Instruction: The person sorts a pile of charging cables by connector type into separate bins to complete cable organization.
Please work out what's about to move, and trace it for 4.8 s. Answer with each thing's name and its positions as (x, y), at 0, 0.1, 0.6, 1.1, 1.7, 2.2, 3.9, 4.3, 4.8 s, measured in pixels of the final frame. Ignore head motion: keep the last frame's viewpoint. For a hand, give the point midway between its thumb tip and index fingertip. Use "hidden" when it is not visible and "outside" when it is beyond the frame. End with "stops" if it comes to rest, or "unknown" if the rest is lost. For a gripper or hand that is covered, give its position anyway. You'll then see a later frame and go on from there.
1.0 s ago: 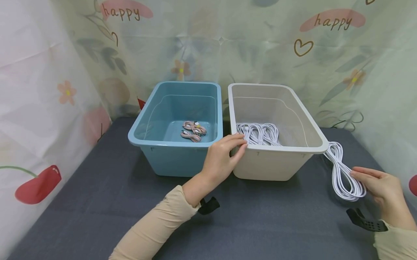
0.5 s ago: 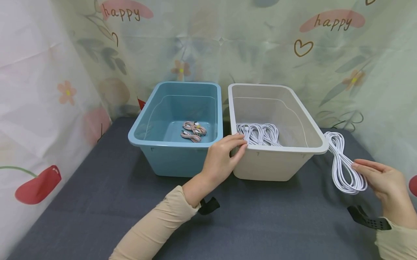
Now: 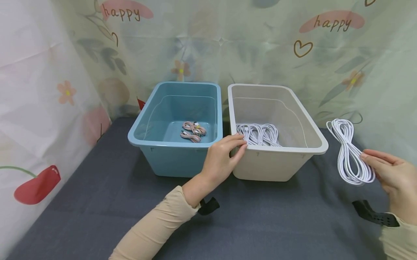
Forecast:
coiled white charging cable: (349, 152) (352, 150) (358, 141) (357, 130) (346, 117) (329, 107) (290, 93) (284, 94) (278, 96)
right hand: (355, 153) (359, 151) (364, 143) (364, 133) (354, 119) (338, 109) (298, 92) (290, 91) (285, 93)

